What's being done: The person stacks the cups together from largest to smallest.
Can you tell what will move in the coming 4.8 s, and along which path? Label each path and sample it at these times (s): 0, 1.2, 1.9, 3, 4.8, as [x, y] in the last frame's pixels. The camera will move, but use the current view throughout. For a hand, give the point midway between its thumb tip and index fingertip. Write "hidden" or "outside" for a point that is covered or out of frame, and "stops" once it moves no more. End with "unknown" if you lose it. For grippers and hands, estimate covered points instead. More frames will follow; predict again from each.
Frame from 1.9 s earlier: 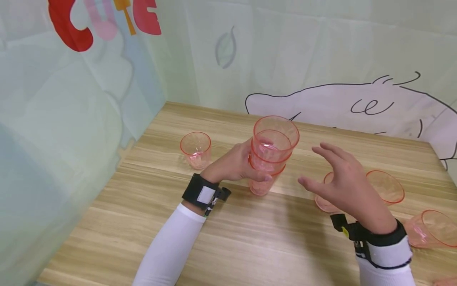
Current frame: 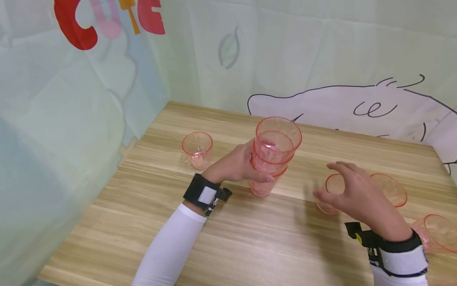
translucent pink plastic cup: [334, 195] [334, 195] [334, 194] [337, 185] [336, 173]
right hand: [310, 179] [311, 183] [313, 183] [317, 172] [323, 161]

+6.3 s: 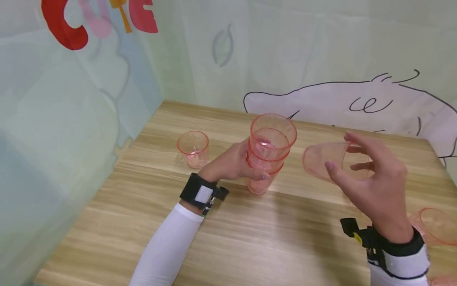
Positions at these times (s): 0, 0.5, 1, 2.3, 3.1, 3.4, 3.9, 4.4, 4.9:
translucent pink plastic cup: [328, 162] [329, 161] [331, 157] [338, 149] [333, 137] [325, 134] [322, 132] [311, 126] [303, 121]
right hand: [327, 149] [329, 147] [333, 144] [347, 137] [346, 130] [338, 128] [333, 127] [322, 124] [318, 118]

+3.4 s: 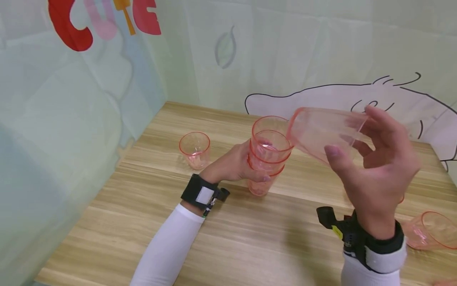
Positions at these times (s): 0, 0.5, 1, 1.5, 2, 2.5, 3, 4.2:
translucent pink plastic cup: [326, 135] [322, 134] [311, 128] [303, 122] [290, 123] [276, 131] stops
right hand: [338, 130] [333, 129] [322, 125] [319, 119] [301, 118] [280, 119] [270, 125] [269, 144]

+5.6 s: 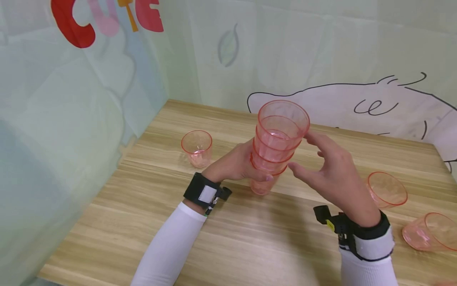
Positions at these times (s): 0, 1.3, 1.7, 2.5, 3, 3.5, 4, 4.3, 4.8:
right hand: [285, 148] [296, 152] [301, 153] [311, 154] [316, 156] [320, 159] [325, 161] [326, 162] [331, 163]

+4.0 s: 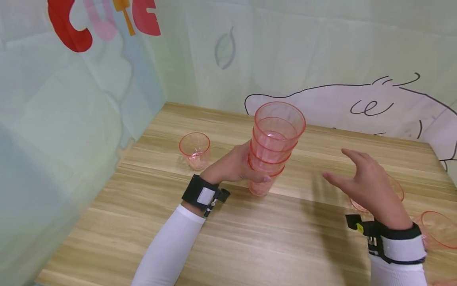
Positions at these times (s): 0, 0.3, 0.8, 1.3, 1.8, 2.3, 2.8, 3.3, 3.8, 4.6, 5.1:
translucent pink plastic cup: [377, 192] [377, 192] [377, 192] [377, 192] [377, 192] [377, 192] [377, 192] [377, 192] [376, 191] [374, 188] [371, 180]
right hand: [322, 162] [323, 163] [328, 163] [336, 162] [345, 164] [350, 166] [353, 169] [352, 172] [351, 177] [353, 175] [354, 165]

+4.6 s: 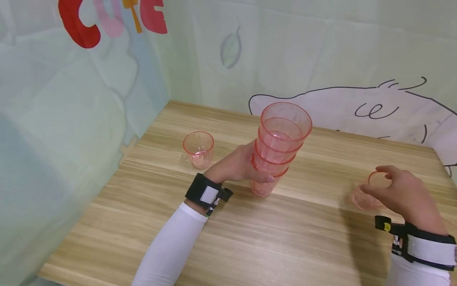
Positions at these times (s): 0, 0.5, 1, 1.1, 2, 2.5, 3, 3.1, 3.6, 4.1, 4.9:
translucent pink plastic cup: [378, 191] [376, 182] [375, 176] [375, 176] [374, 168] [373, 165] [372, 163] [371, 163] [370, 158] [366, 156] [361, 155]
right hand: [357, 178] [358, 167] [362, 161] [362, 160] [369, 153] [369, 151] [369, 149] [369, 149] [372, 145] [368, 143] [367, 144]

